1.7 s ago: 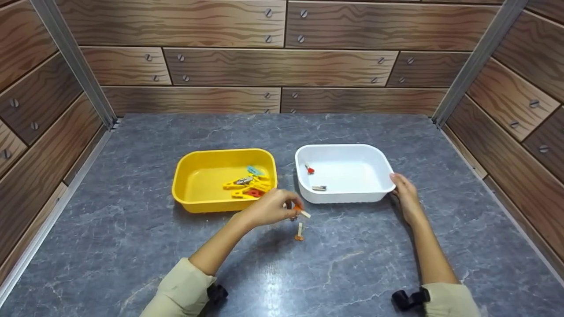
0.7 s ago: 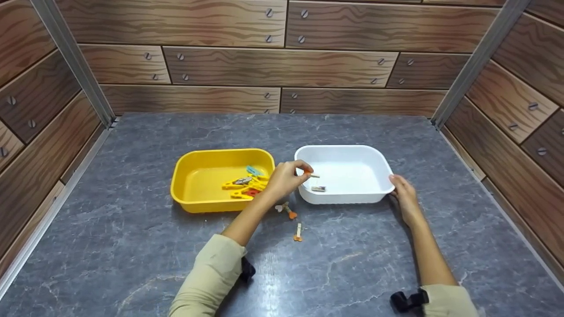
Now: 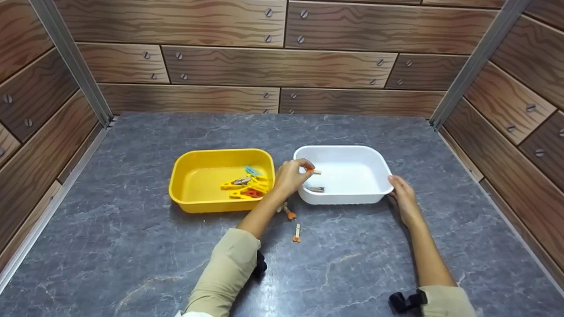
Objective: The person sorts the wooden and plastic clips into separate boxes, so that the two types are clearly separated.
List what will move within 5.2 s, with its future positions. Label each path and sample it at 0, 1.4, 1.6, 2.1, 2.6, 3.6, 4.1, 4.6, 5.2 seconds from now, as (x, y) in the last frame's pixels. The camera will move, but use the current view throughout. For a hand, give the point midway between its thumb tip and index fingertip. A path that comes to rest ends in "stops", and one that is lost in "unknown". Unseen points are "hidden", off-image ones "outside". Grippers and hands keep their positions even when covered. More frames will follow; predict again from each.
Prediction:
wooden clip with orange decoration: (297, 233) (297, 233) (297, 233) (297, 233) (297, 233) (301, 235) (302, 232) (304, 228) (308, 211)
left hand: (320, 174) (317, 176) (312, 180) (310, 203) (307, 231) (306, 235) (307, 233) (310, 229) (313, 213)

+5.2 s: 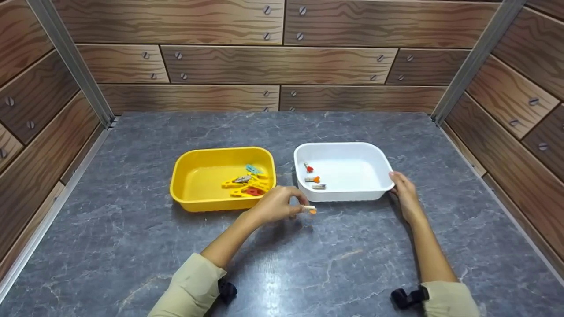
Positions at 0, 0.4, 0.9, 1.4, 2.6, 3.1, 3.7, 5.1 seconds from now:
wooden clip with orange decoration: (309, 209) (312, 199) (315, 188) (319, 181) (315, 164) (314, 164) (312, 165) (304, 172)
left hand: (314, 210) (316, 201) (320, 190) (324, 183) (319, 167) (318, 167) (318, 168) (317, 192)

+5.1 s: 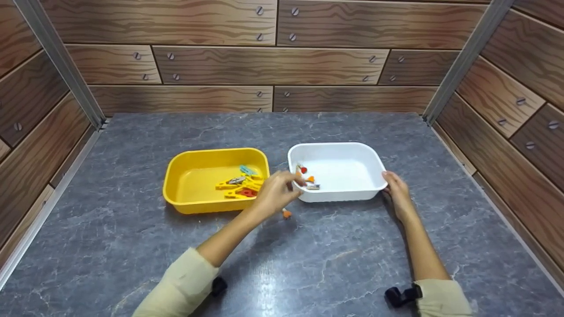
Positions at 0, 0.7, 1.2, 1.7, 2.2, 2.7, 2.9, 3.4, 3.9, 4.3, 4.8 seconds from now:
wooden clip with orange heart: (285, 213) (285, 213) (284, 216) (284, 219) (286, 220) (290, 220) (292, 218) (295, 209) (297, 203) (301, 198) (306, 187)
left hand: (311, 192) (297, 215) (290, 217) (292, 221) (293, 223) (296, 222) (298, 220) (300, 212) (302, 206) (306, 202) (310, 190)

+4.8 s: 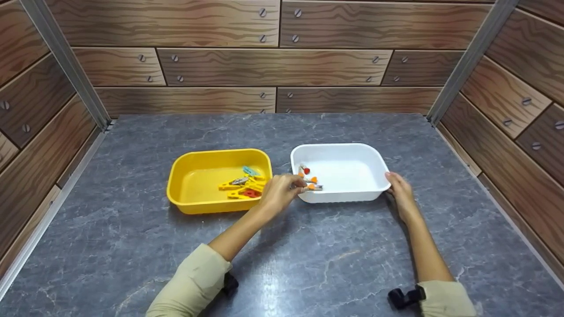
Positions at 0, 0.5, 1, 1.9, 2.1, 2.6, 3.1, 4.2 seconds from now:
wooden clip with orange heart: (308, 188) (315, 174) (320, 162) (320, 163) (320, 163) (320, 163) (312, 174) (312, 174)
left hand: (313, 191) (320, 178) (327, 167) (326, 168) (326, 168) (325, 167) (326, 167) (306, 197)

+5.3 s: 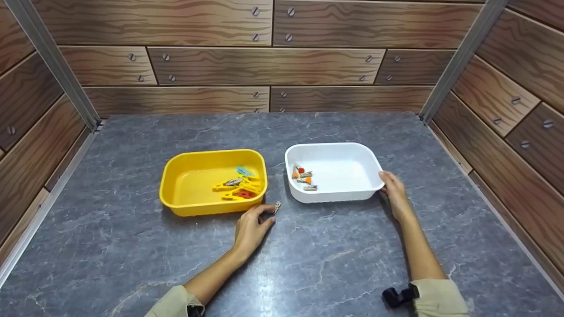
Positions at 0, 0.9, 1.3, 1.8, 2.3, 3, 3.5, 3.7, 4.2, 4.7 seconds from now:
wooden clip with white heart: (276, 208) (280, 212) (281, 214) (283, 216) (284, 217) (284, 216) (290, 218) (291, 213) (297, 198) (305, 177)
left hand: (284, 216) (287, 215) (289, 215) (289, 215) (291, 218) (291, 217) (295, 218) (296, 213) (304, 200) (310, 179)

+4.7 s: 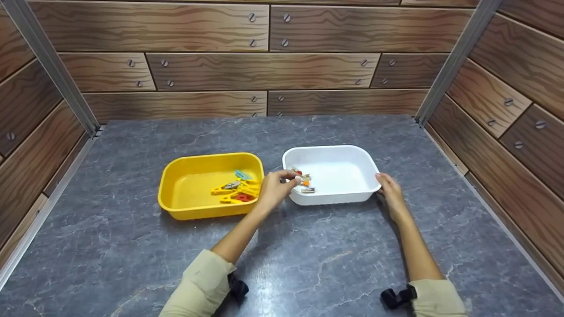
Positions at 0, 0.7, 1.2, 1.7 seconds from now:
wooden clip with white heart: (302, 180) (319, 166) stops
left hand: (307, 181) (323, 169) stops

